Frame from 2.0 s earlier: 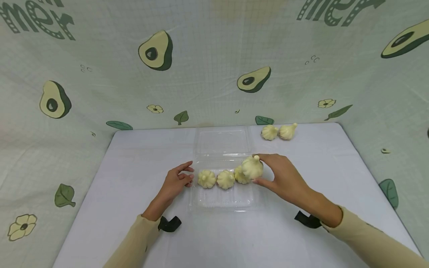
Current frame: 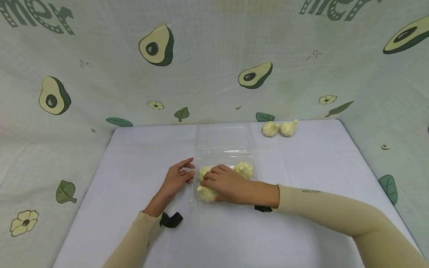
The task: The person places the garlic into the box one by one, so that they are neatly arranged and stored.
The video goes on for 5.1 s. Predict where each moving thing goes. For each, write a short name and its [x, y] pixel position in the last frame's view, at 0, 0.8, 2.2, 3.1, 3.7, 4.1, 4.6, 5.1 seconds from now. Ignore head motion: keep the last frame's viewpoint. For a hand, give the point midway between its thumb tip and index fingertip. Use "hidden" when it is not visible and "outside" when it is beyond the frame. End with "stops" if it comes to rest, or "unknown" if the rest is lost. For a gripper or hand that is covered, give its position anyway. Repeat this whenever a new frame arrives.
white garlic bulb: [288, 129] [288, 129] [288, 129] [288, 129] [289, 128] [288, 128] [288, 129] [300, 130]
right hand: [209, 196] [208, 196] [258, 155] [299, 133] [295, 129] [294, 129] [293, 130] [305, 132]

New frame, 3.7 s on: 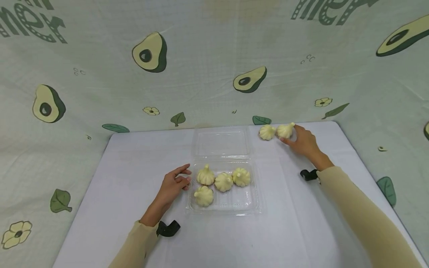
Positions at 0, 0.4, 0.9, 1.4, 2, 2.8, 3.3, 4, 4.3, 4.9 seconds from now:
white garlic bulb: [285, 131] [285, 131] [284, 132] [296, 133] [284, 144] [242, 185] [239, 195] [234, 199] stops
right hand: [292, 132] [290, 132] [290, 132] [302, 134] [288, 146] [244, 189] [241, 199] [237, 202] stops

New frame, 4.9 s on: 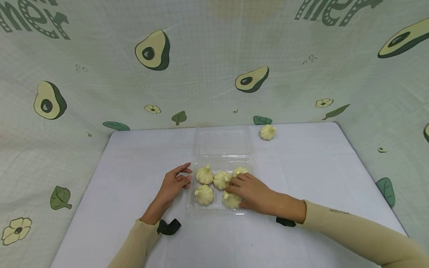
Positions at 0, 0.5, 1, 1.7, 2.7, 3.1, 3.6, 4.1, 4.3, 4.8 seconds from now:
right hand: [234, 203] [231, 201] [229, 201] [232, 200] [270, 151] [282, 141] [280, 135] [276, 133] [275, 132] [273, 131]

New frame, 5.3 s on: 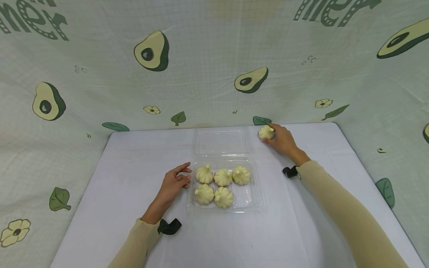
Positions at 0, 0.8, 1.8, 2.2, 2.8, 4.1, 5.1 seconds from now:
white garlic bulb: [266, 133] [267, 137] [259, 159] [253, 173] [246, 189] [244, 195] [243, 195]
right hand: [269, 131] [272, 136] [261, 160] [255, 176] [247, 192] [244, 198] [245, 198]

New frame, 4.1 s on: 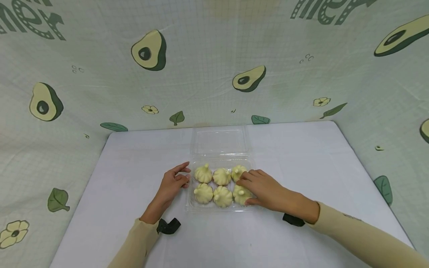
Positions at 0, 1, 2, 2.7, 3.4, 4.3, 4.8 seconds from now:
right hand: [243, 197] [244, 197] [257, 172] [264, 148] [257, 150] [253, 151] [253, 152]

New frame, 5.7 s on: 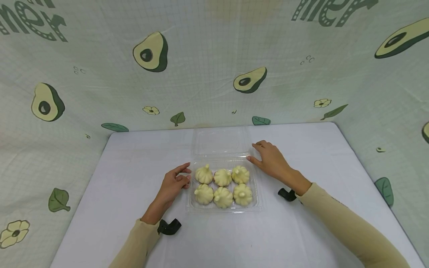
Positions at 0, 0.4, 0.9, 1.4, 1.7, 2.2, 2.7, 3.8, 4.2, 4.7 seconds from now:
clear plastic box's hinged lid: [221, 138] [221, 138] [222, 137] [222, 136] [221, 134] [221, 133] [221, 132] [221, 136] [221, 139] [222, 147]
right hand: [253, 152] [253, 152] [253, 153] [253, 152] [254, 152] [254, 153] [255, 154] [257, 159] [258, 161] [259, 164]

